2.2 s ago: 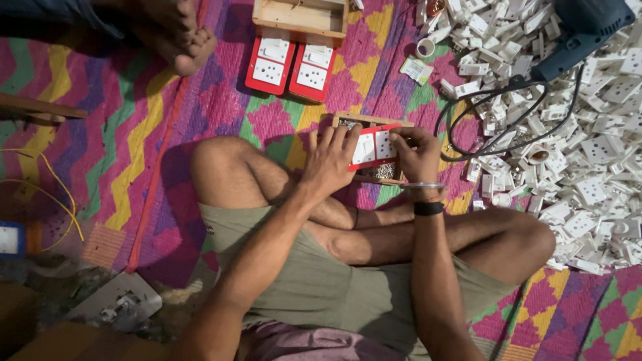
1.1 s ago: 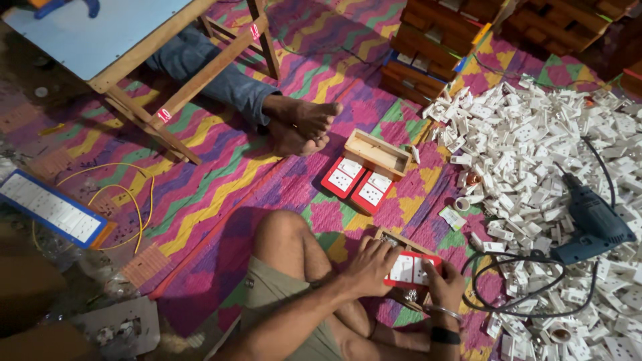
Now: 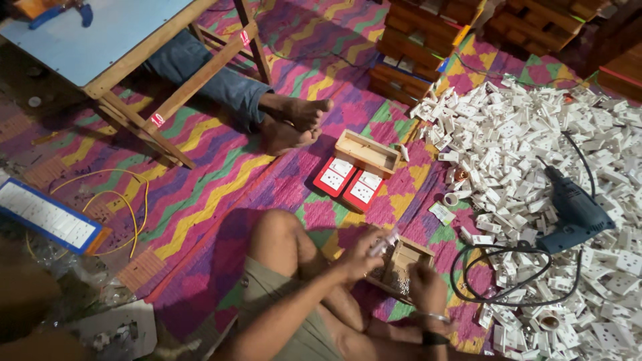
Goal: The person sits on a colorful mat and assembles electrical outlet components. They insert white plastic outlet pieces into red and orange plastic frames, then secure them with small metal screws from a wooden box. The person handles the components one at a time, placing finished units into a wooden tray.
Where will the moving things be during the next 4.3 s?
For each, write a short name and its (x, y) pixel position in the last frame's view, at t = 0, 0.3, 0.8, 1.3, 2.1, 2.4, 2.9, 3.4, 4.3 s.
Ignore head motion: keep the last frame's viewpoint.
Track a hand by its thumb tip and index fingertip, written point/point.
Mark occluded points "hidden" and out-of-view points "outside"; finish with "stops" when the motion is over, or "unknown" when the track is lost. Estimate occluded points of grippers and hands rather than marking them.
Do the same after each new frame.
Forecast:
red faceplate with three white modules: (381, 245) (370, 242) (373, 260) (379, 264) (373, 261) (382, 261) (379, 266) (376, 256) (373, 253)
left hand: (380, 262)/(390, 234) (367, 236)/(376, 224) (373, 249)/(393, 249) (373, 258)/(390, 261) (365, 255)/(382, 253) (371, 254)/(391, 246) (367, 257)/(385, 259) (367, 248)/(384, 249) (366, 245)/(380, 248)
right hand: (411, 268)/(411, 270) (393, 278)/(398, 278) (390, 274)/(394, 278) (408, 263)/(405, 263) (399, 257)/(404, 258) (399, 256)/(406, 252) (395, 259)/(403, 261) (396, 266)/(400, 253) (399, 283)/(400, 277)

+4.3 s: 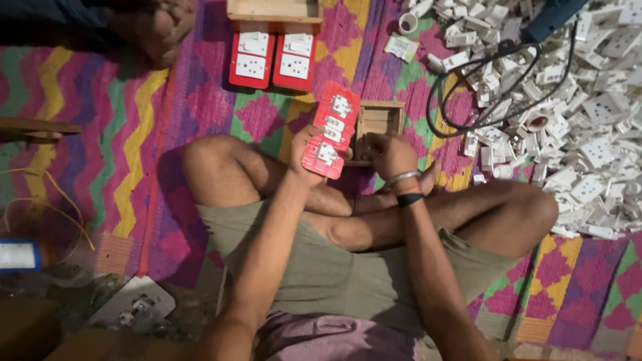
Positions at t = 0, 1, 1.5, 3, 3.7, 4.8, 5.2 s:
red faceplate with three white modules: (332, 130) (340, 135) (349, 145) (354, 150) (357, 154) outside outside
left hand: (320, 126)/(337, 121) (339, 127)/(347, 116) (348, 146)/(348, 116) (357, 157)/(362, 124) (361, 160)/(365, 125) (278, 24)/outside (285, 29)/outside
right hand: (372, 146)/(372, 139) (364, 145)/(368, 140) (379, 140)/(381, 136) (372, 124)/(378, 125) (380, 123)/(393, 122) (390, 111)/(395, 109) (378, 113)/(382, 112)

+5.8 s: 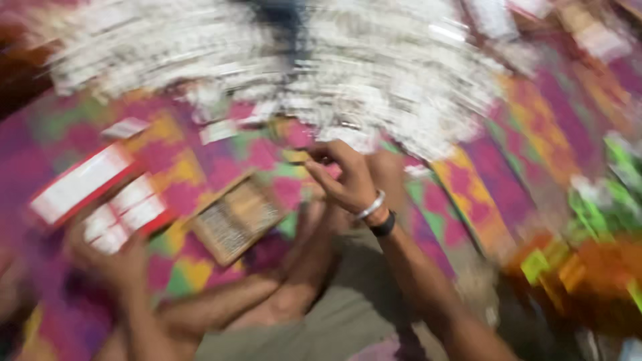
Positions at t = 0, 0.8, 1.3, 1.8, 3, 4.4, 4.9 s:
orange plastic faceplate: hidden outside (284, 219) (217, 242) (237, 211) (177, 226) (204, 221)
empty wooden box: hidden outside (450, 311) (231, 266) (120, 230) stops
left hand: (143, 221)/(85, 213) (303, 240)/(292, 207) (278, 263)/(247, 222) (202, 268)/(215, 237) (134, 240)/(142, 245) (127, 264)/(143, 234) (157, 249)/(175, 224)
right hand: (313, 169)/(316, 156) outside (304, 243)/(300, 196) (245, 258)/(232, 224) (255, 228)/(237, 191) (323, 68)/(325, 69) (378, 72)/(390, 60)

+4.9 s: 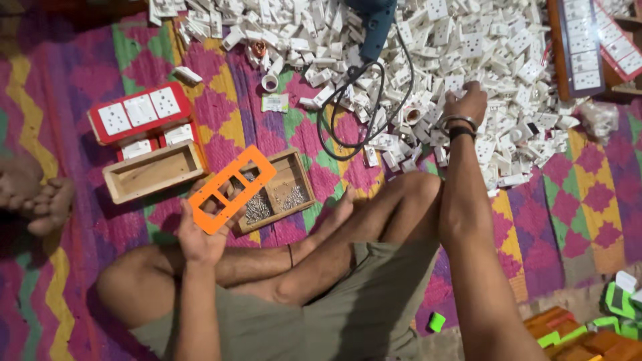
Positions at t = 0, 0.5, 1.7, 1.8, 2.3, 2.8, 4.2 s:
orange plastic faceplate: (232, 189) (245, 191) (283, 194) (284, 195) (215, 174) (227, 174) (252, 175)
white socket module: hidden hidden (266, 211) (266, 210) (202, 199) (215, 195) (237, 192)
left hand: (181, 202)/(204, 182) (197, 200)/(219, 183) (246, 208)/(263, 185) (256, 209)/(265, 187) (182, 199)/(190, 176) (196, 194)/(202, 171) (225, 188)/(231, 166)
right hand: (445, 92)/(461, 84) (440, 77)/(456, 68) (278, 213)/(283, 209) (278, 214)/(282, 209) (300, 171)/(300, 167) (277, 204)/(285, 194) (259, 201)/(256, 196)

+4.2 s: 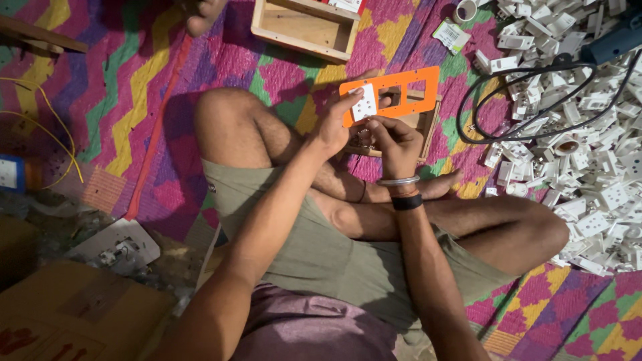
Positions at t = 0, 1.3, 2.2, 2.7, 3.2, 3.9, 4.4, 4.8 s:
orange plastic faceplate: (389, 96) (385, 78) (384, 80) (390, 88) (397, 98) (400, 120) (399, 111) (398, 110)
white socket module: (363, 102) (360, 89) (360, 88) (365, 93) (369, 98) (374, 119) (372, 112) (372, 109)
left hand: (360, 91)/(374, 73) (354, 70)/(364, 57) (358, 64)/(372, 56) (367, 74)/(379, 66) (364, 75)/(381, 74) (368, 98)/(386, 99) (373, 101)/(382, 102) (377, 108)/(386, 107)
right hand: (374, 124)/(373, 118) (370, 112)/(379, 112) (389, 109)/(389, 103) (389, 108)/(387, 103) (389, 111)/(386, 106) (383, 111)/(385, 110) (381, 110)/(388, 112) (384, 109)/(395, 113)

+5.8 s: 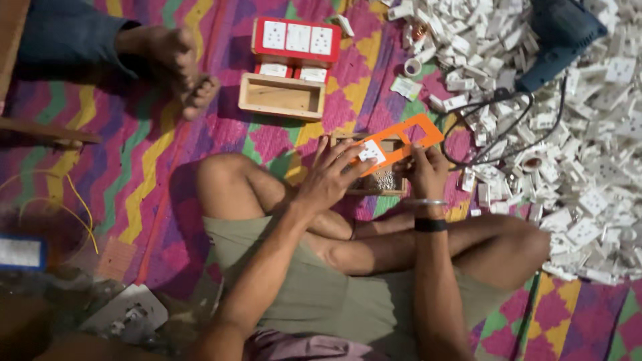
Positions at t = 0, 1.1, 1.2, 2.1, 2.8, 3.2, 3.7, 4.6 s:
orange plastic faceplate: (395, 144) (360, 127) (364, 125) (379, 124) (376, 123) stops
white socket module: (371, 153) (344, 143) (348, 140) (363, 138) (360, 138) stops
left hand: (351, 171)/(372, 160) (339, 145)/(336, 130) (342, 141)/(338, 127) (359, 138)/(357, 124) (358, 138)/(345, 115) (357, 138)/(351, 119) (343, 134)/(350, 123) (352, 137)/(340, 116)
right hand: (417, 144)/(410, 150) (375, 171)/(374, 169) (372, 167)/(376, 167) (375, 133)/(374, 131) (381, 137)/(381, 135) (377, 142)/(377, 141) (390, 158)/(391, 150) (366, 149)/(367, 148)

